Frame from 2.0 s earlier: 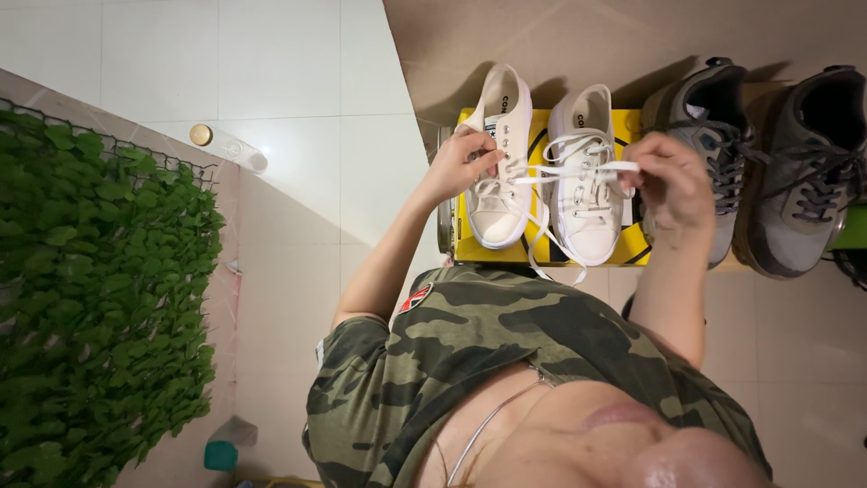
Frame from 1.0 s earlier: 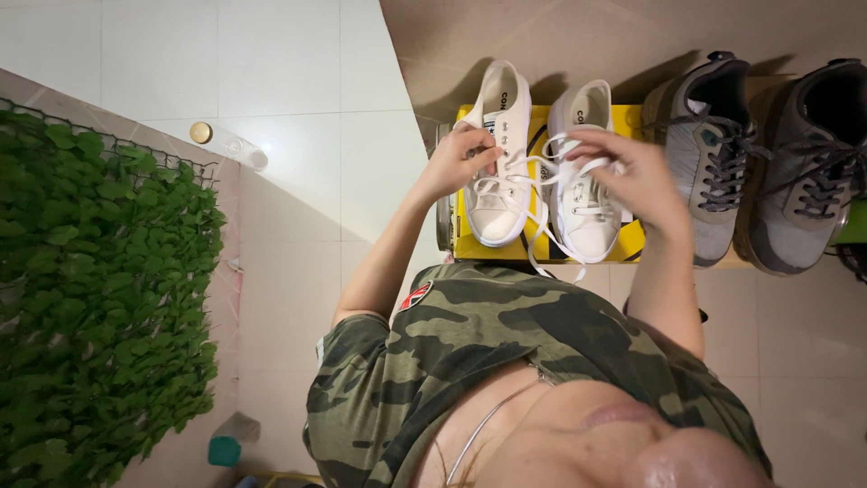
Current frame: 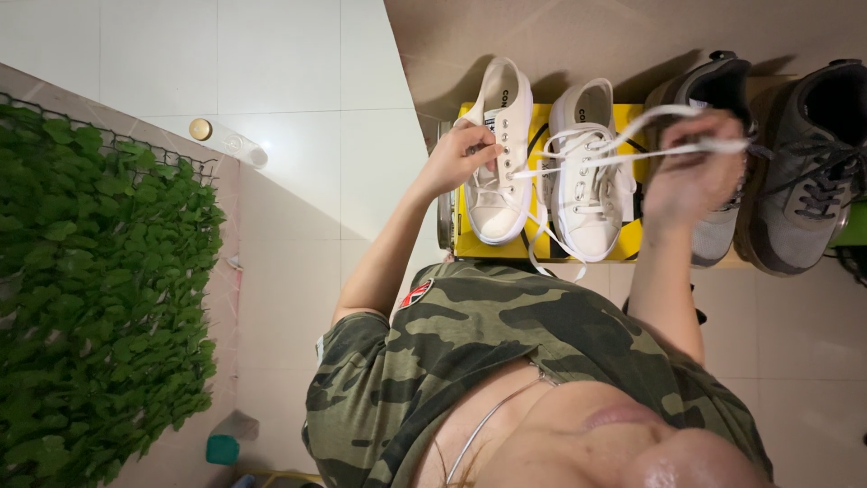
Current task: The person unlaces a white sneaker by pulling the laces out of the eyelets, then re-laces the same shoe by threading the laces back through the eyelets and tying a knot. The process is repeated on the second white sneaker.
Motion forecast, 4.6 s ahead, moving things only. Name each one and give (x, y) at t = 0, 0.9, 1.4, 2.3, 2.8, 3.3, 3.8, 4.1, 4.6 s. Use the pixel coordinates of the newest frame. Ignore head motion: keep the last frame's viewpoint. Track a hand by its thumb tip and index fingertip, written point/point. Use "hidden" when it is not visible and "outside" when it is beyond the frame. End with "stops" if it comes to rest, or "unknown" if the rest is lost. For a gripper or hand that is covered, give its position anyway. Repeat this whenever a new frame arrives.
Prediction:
white canvas sneaker: (499, 155) (508, 154) (509, 155) (507, 156) (510, 156) (513, 158) stops
white shoelace: (569, 167) (521, 182) (514, 185) (508, 179) (498, 175) (524, 191) (488, 171) (504, 170) (522, 187)
left hand: (498, 150)/(493, 154) (506, 166)/(513, 159) (509, 185)/(506, 170) (485, 169)/(481, 169) (438, 128)/(443, 139) (523, 182)/(514, 171) (446, 114)/(444, 112) (493, 140)/(488, 127) (520, 172)/(517, 165)
right hand: (726, 127)/(693, 133) (525, 164)/(546, 163) (540, 156)/(543, 163) (545, 153)/(544, 162) (546, 156)/(548, 162) (540, 154)/(550, 163) stops

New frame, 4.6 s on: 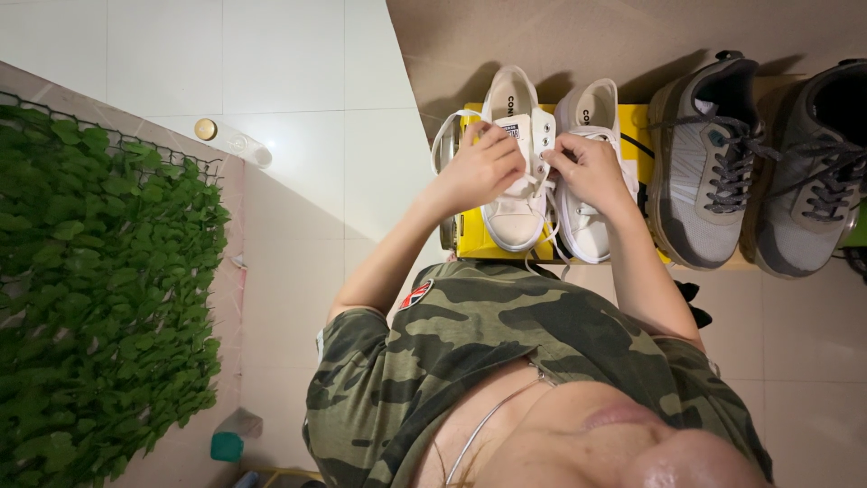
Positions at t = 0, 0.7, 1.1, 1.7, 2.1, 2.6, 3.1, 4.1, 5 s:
white shoelace: (522, 187) (494, 180) (510, 187) (519, 191) (503, 170) (534, 144) (516, 191) (536, 192) (524, 184)
left hand: (519, 172)/(516, 165) (474, 131)/(473, 118) (486, 169)/(488, 163) (485, 177)/(475, 154) (492, 155)/(493, 146) (491, 165)/(486, 155) (496, 160)/(506, 139) (506, 131)/(516, 120) (503, 126)/(509, 126)
right hand: (546, 155)/(555, 161) (549, 151)/(554, 163) (549, 154)/(557, 160) (533, 164)/(545, 141) (499, 186)/(510, 161) (570, 117)/(593, 95) (507, 206)/(515, 191) (535, 203)/(536, 190) (555, 195)/(544, 170)

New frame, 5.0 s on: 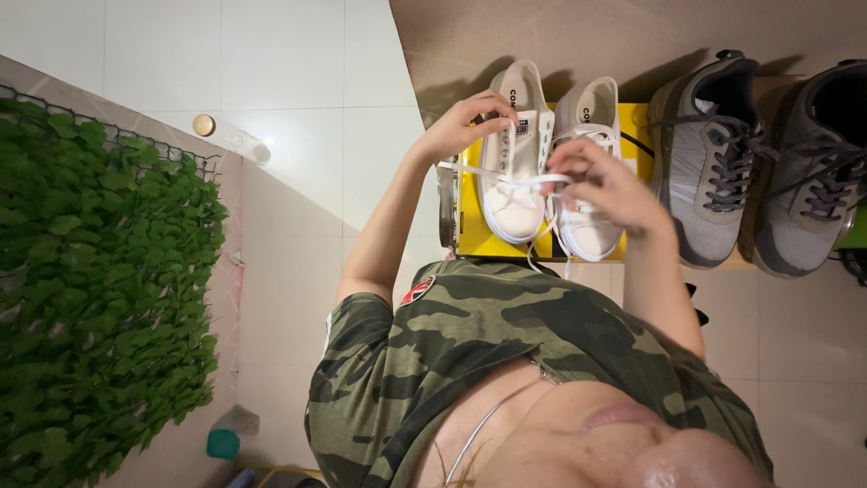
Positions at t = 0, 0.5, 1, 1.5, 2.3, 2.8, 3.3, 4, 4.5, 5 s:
white shoelace: (528, 183) (526, 185) (535, 185) (522, 188) (520, 185) (547, 162) (516, 184) (548, 170) (544, 192) (547, 176)
left hand: (507, 125)/(513, 125) (507, 124)/(512, 124) (509, 126)/(514, 125) (508, 124)/(514, 123) (512, 140)/(511, 127) (507, 138)/(498, 127) (511, 138)/(502, 129) (522, 149)/(516, 143) (534, 159)/(522, 159) (526, 157)/(511, 160)
right hand: (560, 194)/(549, 169) (549, 192)/(543, 187) (589, 145)/(607, 126) (534, 193)/(527, 182) (526, 192)/(522, 174) (621, 119)/(619, 123) (515, 192)/(512, 171) (592, 132)/(616, 73) (549, 186)/(554, 171) (566, 154)/(564, 154)

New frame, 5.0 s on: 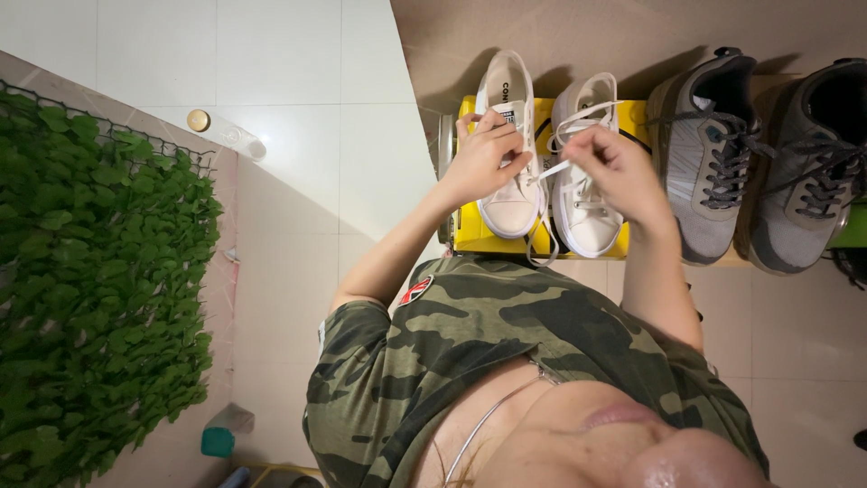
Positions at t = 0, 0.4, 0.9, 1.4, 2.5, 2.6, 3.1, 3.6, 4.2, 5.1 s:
white shoelace: (549, 176) (563, 160) (566, 116) (526, 128) (534, 100) (528, 113) (527, 104) (556, 74) (509, 63) (554, 106)
left hand: (528, 157)/(512, 160) (534, 162)/(522, 161) (547, 160)/(539, 159) (499, 76)/(509, 84) (522, 129)/(519, 133) (515, 122)/(514, 126) (485, 91)/(488, 96) (520, 112)/(529, 115) (473, 56)/(488, 55) (522, 86)/(532, 92)
right hand: (568, 154)/(566, 154) (618, 130)/(619, 121) (608, 106)/(616, 85) (535, 172)/(532, 164) (590, 96)/(581, 81) (575, 101)/(570, 87) (545, 118)/(550, 106) (614, 51)/(597, 19) (585, 80)/(596, 26) (635, 18)/(613, 41)

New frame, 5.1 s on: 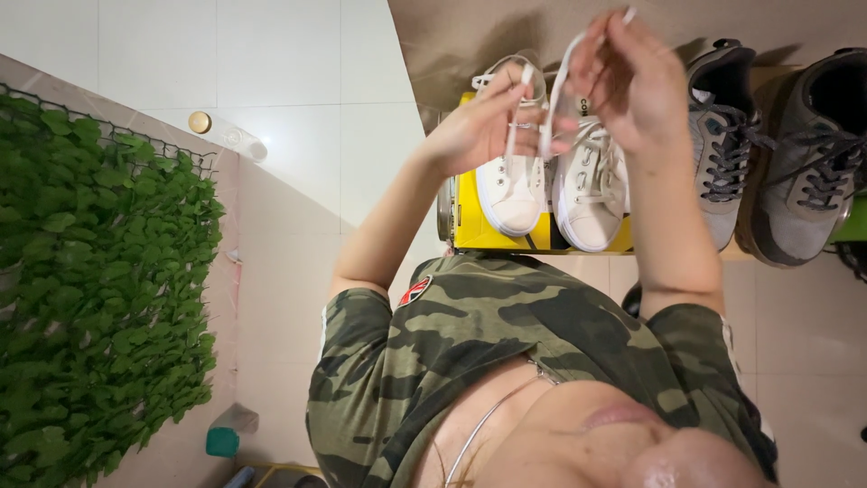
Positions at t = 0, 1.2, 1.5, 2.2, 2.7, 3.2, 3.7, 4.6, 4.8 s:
white canvas sneaker: (512, 156) (512, 156) (512, 156) (512, 156) (516, 149) (510, 147) (491, 151) (371, 146) (371, 146)
white shoelace: (545, 108) (555, 103) (576, 95) (569, 96) (597, 120) (553, 128) (540, 129) (416, 175) (416, 175)
white shoelace: (591, 149) (591, 149) (591, 149) (591, 149) (591, 149) (591, 149) (591, 149) (507, 95) (492, 103)
left hand: (512, 88)/(522, 94) (518, 148)/(496, 42) (588, 150)/(586, 153) (549, 66)/(548, 77) (530, 63)/(513, 45) (508, 119)/(491, 126) (480, 125)/(466, 140) (490, 102)/(482, 96) (483, 98)/(477, 92)
right hand: (623, 21)/(602, 44) (548, 120)/(559, 115) (585, 61)/(576, 66) (591, 99)/(599, 45) (599, 107)/(559, 104) (549, 131)/(543, 109) (537, 149)/(536, 129) (589, 82)/(589, 71) (561, 95)/(563, 81)

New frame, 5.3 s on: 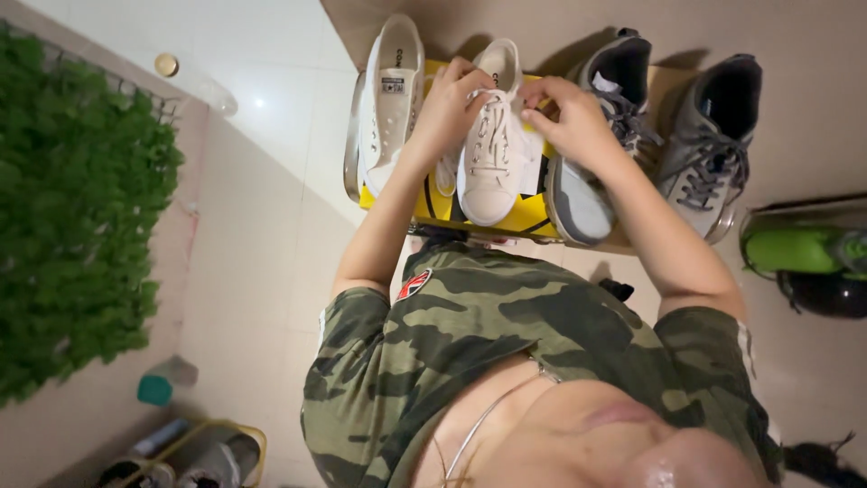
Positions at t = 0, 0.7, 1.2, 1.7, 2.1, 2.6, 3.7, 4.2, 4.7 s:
white shoelace: (496, 106) (506, 115) (498, 110) (497, 129) (509, 115) (526, 135) (510, 143) (510, 136) (511, 126)
left hand: (488, 99)/(489, 88) (507, 92)/(503, 91) (443, 15)/(447, 5) (483, 88)/(483, 72) (501, 137)/(497, 104) (502, 137)/(500, 124) (501, 144)/(501, 123) (506, 138)/(504, 130) (444, 71)/(441, 68)
right hand: (525, 117)/(527, 97) (522, 128)/(516, 115) (523, 135)/(513, 120) (519, 145)/(518, 129) (550, 103)/(544, 105) (593, 128)/(611, 87) (518, 152)/(517, 141) (522, 144)/(527, 141) (615, 90)/(613, 98)

